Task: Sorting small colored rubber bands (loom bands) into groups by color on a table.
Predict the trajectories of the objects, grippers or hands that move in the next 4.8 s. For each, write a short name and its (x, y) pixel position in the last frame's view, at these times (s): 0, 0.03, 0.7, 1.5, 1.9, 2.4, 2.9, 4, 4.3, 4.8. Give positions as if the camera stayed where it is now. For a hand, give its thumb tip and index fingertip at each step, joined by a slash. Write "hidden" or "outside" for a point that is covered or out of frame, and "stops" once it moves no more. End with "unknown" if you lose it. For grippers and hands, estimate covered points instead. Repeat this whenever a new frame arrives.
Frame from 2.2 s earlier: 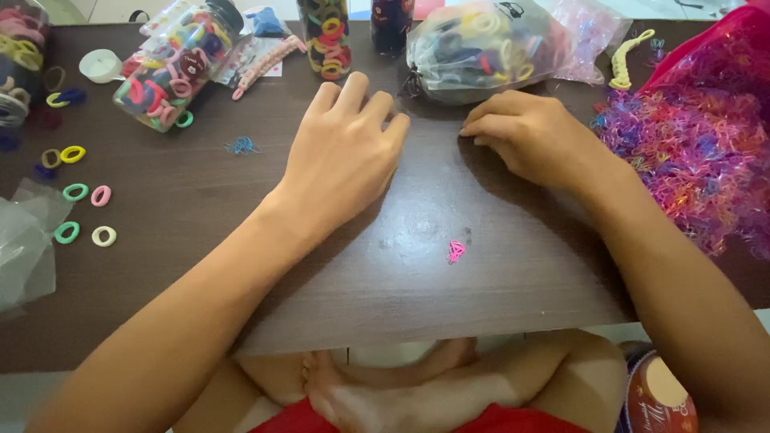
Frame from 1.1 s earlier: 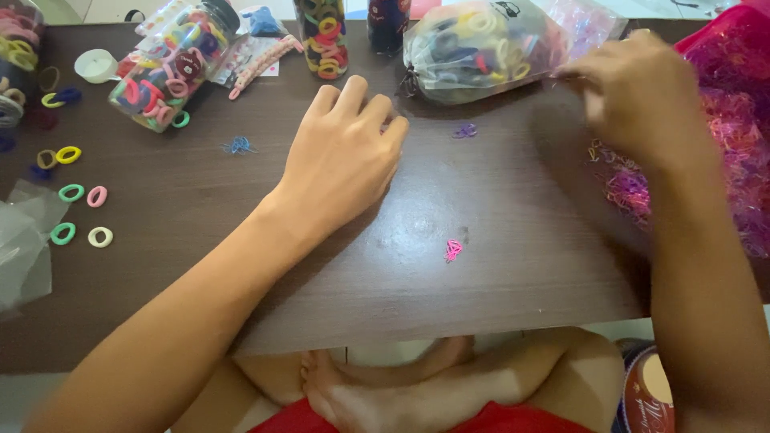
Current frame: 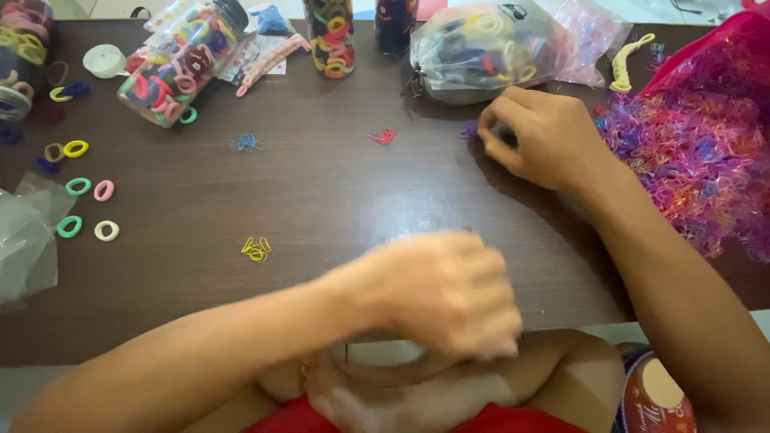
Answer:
left hand: (521, 330)/(488, 313) (521, 346)/(489, 330) (484, 383)/(472, 377) (480, 368)/(465, 365) (478, 357)/(460, 357) (478, 358)/(460, 357) (509, 286)/(490, 287) (247, 213)/(229, 210) (237, 245)/(234, 236) (252, 266)/(267, 255)
right hand: (490, 132)/(495, 124) (490, 131)/(494, 123) (475, 142)/(458, 133) (520, 122)/(496, 112) (635, 105)/(633, 100) (597, 160)/(615, 150) (559, 143)/(559, 130) (494, 143)/(491, 131) (495, 143)/(492, 129) (502, 141)/(497, 126)

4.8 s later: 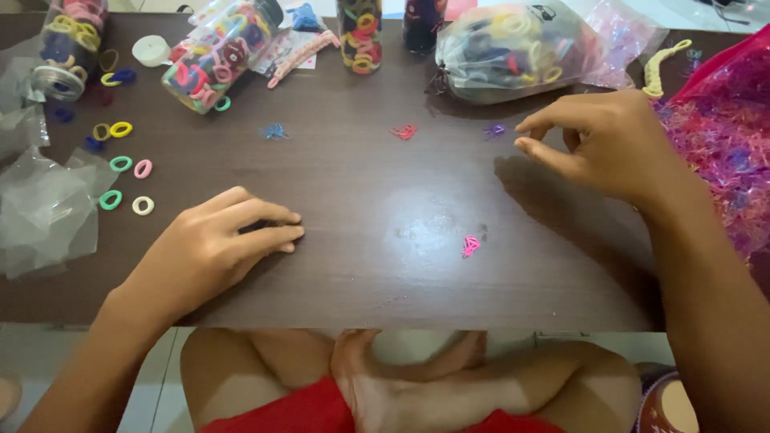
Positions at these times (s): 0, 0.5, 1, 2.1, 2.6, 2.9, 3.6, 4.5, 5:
left hand: (280, 245)/(295, 236) (271, 238)/(289, 231) (436, 234)/(451, 213) (464, 196)/(462, 194) (463, 197)/(461, 196) (463, 198)/(462, 195) (464, 200)/(461, 196) (467, 201)/(465, 196) (467, 203)/(469, 196)
right hand: (529, 142)/(525, 127) (599, 115)/(594, 93) (657, 187)/(648, 171) (679, 124)/(677, 112) (667, 146)/(658, 138) (671, 171)/(661, 153) (678, 168)/(657, 142) (544, 222)/(527, 214) (519, 211)/(507, 202)

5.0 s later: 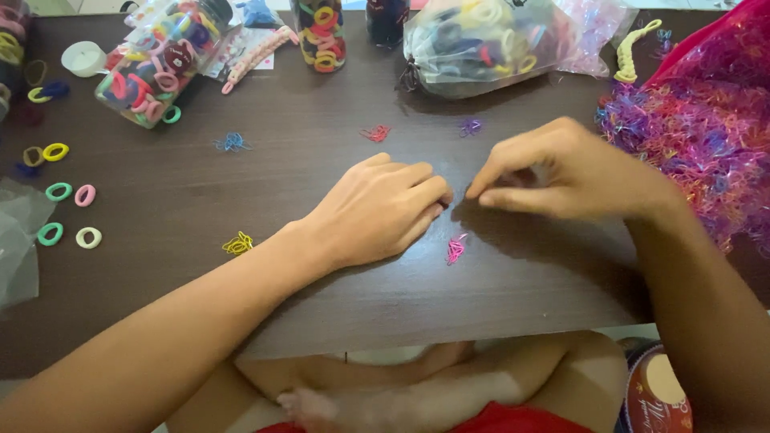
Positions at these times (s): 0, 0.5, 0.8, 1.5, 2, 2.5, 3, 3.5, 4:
pink loom band: (460, 238) (462, 242) (441, 250) stops
left hand: (437, 204)/(438, 197) (443, 253)/(446, 223) (451, 263)/(469, 226) (462, 260)/(468, 246) (469, 247)/(472, 210) (440, 192)/(438, 185) (206, 141)/(190, 133) (304, 129)/(283, 131) (407, 204)/(388, 197)
right hand: (490, 209)/(477, 200) (485, 246)/(472, 242) (620, 70)/(610, 55) (626, 167)/(618, 155) (565, 144)/(555, 122) (468, 198)/(461, 186) (479, 166)/(486, 161) (597, 100)/(586, 76) (589, 137)/(587, 116)

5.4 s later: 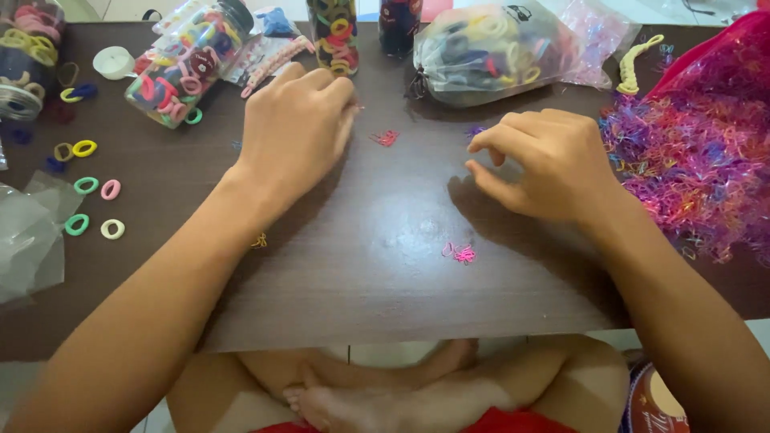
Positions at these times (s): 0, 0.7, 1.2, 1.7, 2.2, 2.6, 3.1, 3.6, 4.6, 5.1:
purple loom band: hidden hidden hidden hidden (505, 143) (479, 130) hidden hidden hidden hidden
left hand: (349, 103)/(342, 101) (379, 119)/(375, 108) (429, 199)/(423, 193) (430, 201)/(425, 193) (431, 200)/(424, 190) (431, 197)/(426, 185) (432, 201)/(426, 192) (493, 393)/(482, 390) (469, 380)/(451, 383) (468, 379)/(458, 380)
right hand: (476, 155)/(479, 148) (616, 61)/(610, 59) (638, 139)/(629, 123) (617, 177)/(607, 164) (520, 145)/(515, 134) (494, 123)/(500, 121) (589, 70)/(579, 61) (631, 108)/(631, 99) (623, 159)/(623, 147) (622, 130)/(618, 122)

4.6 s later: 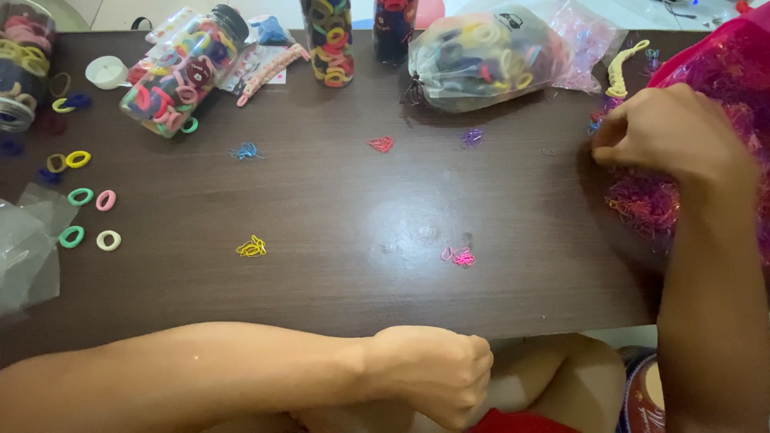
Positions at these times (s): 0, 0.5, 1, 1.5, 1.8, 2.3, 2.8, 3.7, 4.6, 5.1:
yellow loom band: hidden hidden (478, 184) (469, 189) (399, 152) (236, 241) hidden hidden (252, 238) (252, 238)
left hand: (465, 381)/(447, 385) (464, 380)/(454, 381) (476, 235)/(473, 192) (461, 197)/(461, 195) (380, 167)/(380, 164) (199, 239)/(222, 237) (221, 230)/(232, 226) (253, 260)/(260, 230) (420, 270)/(481, 274) (440, 253)/(487, 261)
right hand: (609, 159)/(608, 147) (607, 131)/(603, 123) (488, 184)/(480, 176) (477, 198)/(478, 194) (485, 173)/(480, 150) (488, 170)/(484, 150) (496, 162)/(492, 143) (576, 94)/(579, 68) (646, 119)/(624, 104) (604, 146)/(615, 136)

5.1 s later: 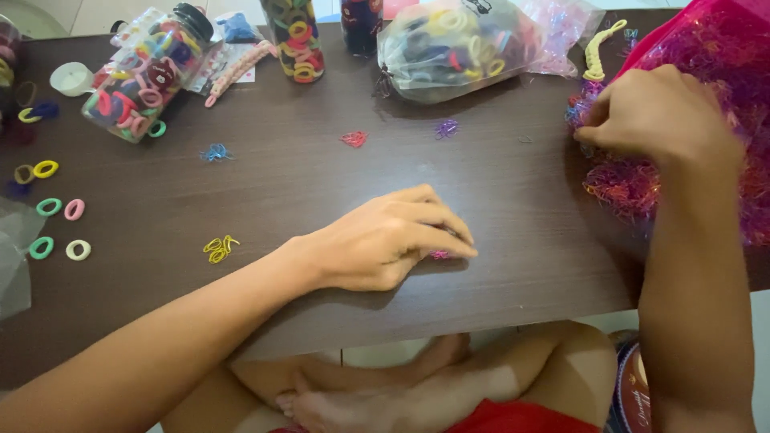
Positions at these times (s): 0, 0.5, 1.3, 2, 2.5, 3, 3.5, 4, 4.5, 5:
blue loom band: hidden (520, 137) (520, 137) (520, 137) (520, 137) (511, 138) (459, 150) (431, 173) (434, 175) hidden
left hand: (418, 250)/(464, 257) (399, 241)/(461, 215) (396, 218)/(434, 189) (439, 264)/(446, 262) (448, 265)/(451, 260) (445, 265)/(449, 260) (437, 222)/(441, 202) (423, 198)/(432, 178) (425, 195)/(437, 172) (178, 140)/(190, 129)
right hand: (588, 135)/(600, 124) (604, 134)/(619, 122) (468, 210)/(448, 204) (611, 94)/(608, 80) (591, 146)/(583, 127) (533, 147)/(525, 127) (476, 152)/(470, 142) (455, 171)/(453, 163) (454, 180)/(448, 168) (448, 175)/(440, 162)

